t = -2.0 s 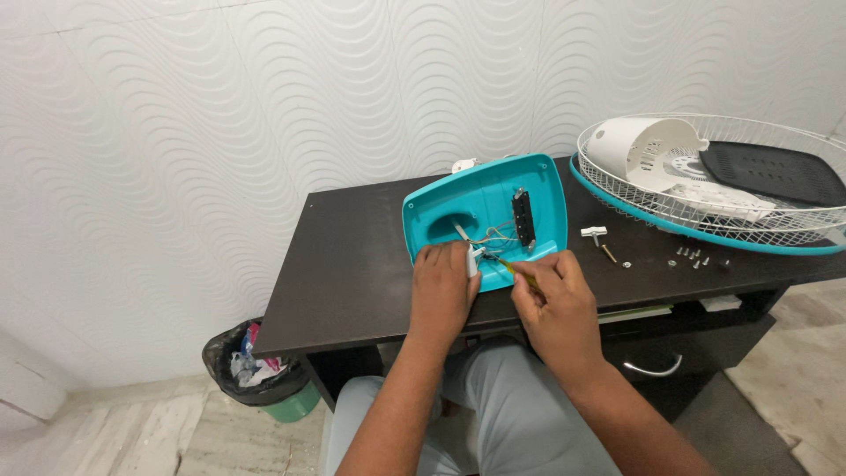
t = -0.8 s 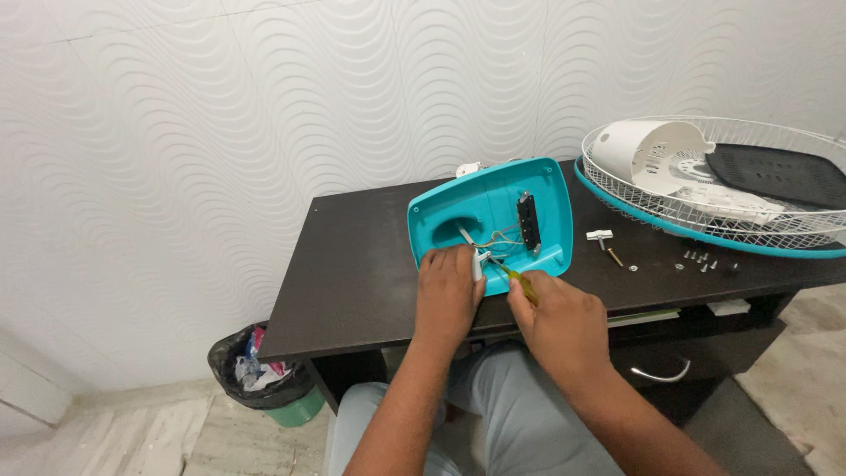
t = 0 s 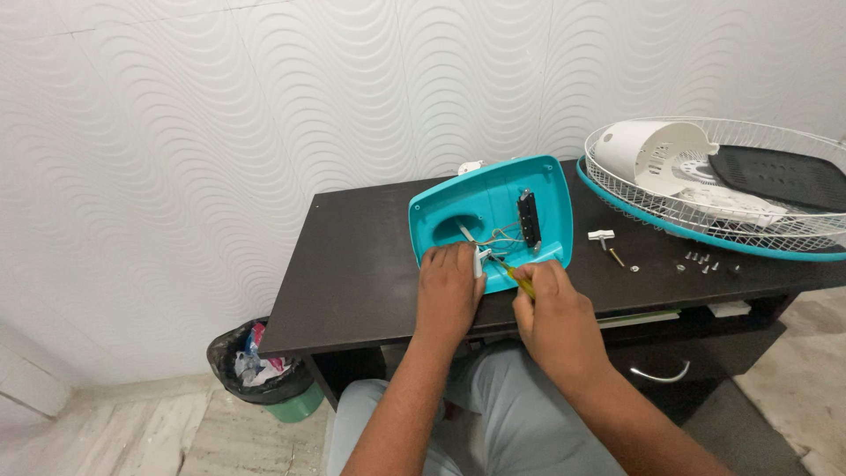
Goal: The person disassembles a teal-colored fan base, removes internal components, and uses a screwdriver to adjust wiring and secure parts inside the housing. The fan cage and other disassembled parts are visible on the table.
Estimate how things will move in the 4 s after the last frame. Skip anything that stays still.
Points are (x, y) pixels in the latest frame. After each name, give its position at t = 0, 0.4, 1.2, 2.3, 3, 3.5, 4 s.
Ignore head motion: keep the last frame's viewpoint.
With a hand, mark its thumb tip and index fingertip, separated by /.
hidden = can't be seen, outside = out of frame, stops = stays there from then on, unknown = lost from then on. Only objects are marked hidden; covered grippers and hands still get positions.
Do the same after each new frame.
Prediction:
right hand: (519, 292)/(523, 274) (512, 282)/(523, 278) (510, 285)/(527, 285) (515, 288)/(522, 279) (524, 303)/(520, 280) (529, 293)/(524, 276) (538, 262)/(535, 275)

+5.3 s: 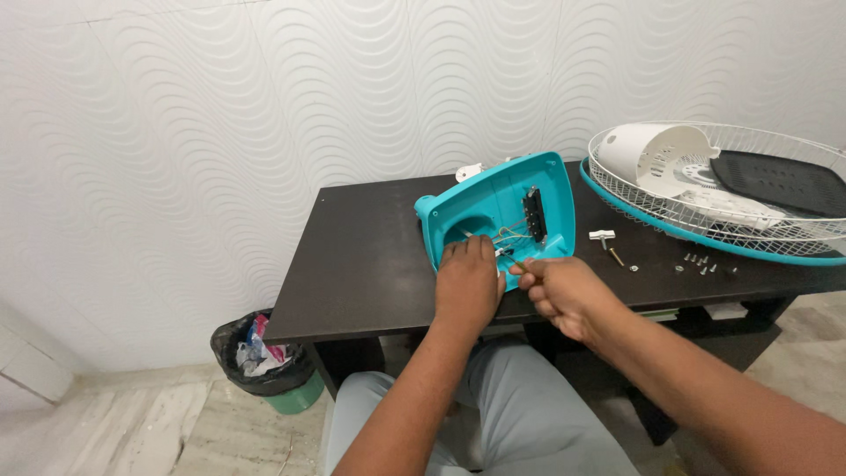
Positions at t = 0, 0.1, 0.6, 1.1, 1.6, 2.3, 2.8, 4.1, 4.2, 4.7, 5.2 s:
right hand: (526, 274)/(522, 272) (526, 271)/(522, 270) (519, 265)/(514, 266) (533, 288)/(522, 266) (520, 269)/(527, 264) (529, 288)/(527, 269) (525, 266)/(525, 271) (519, 273)/(522, 269) (512, 257)/(514, 262) (529, 282)/(527, 265) (516, 260)/(520, 272)

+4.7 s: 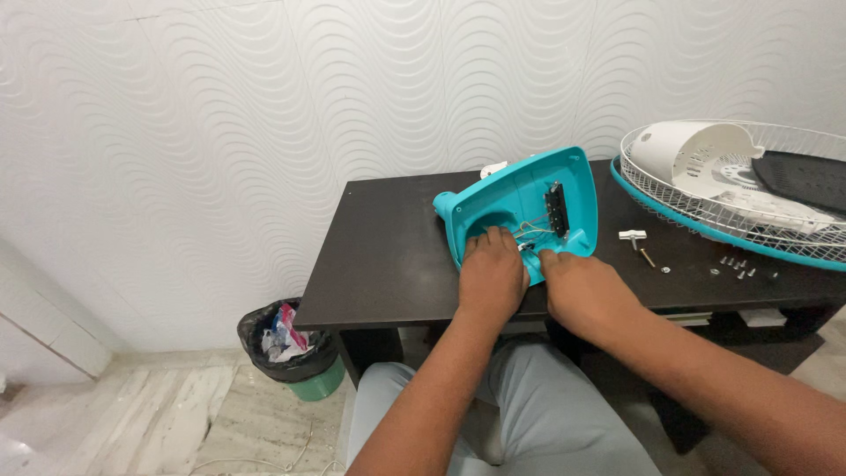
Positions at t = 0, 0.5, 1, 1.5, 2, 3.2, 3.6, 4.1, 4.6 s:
yellow-handled screwdriver: (539, 257) (540, 258) (541, 258) (584, 251) (554, 245) (565, 247) (574, 254) (569, 264) (555, 265)
right hand: (555, 281)/(553, 265) (543, 259)/(546, 272) (546, 258)/(536, 268) (571, 254)/(572, 268) (544, 252)/(548, 252) (574, 267)/(571, 249) (581, 257)/(568, 253) (571, 275)/(561, 255) (549, 273)/(547, 254)

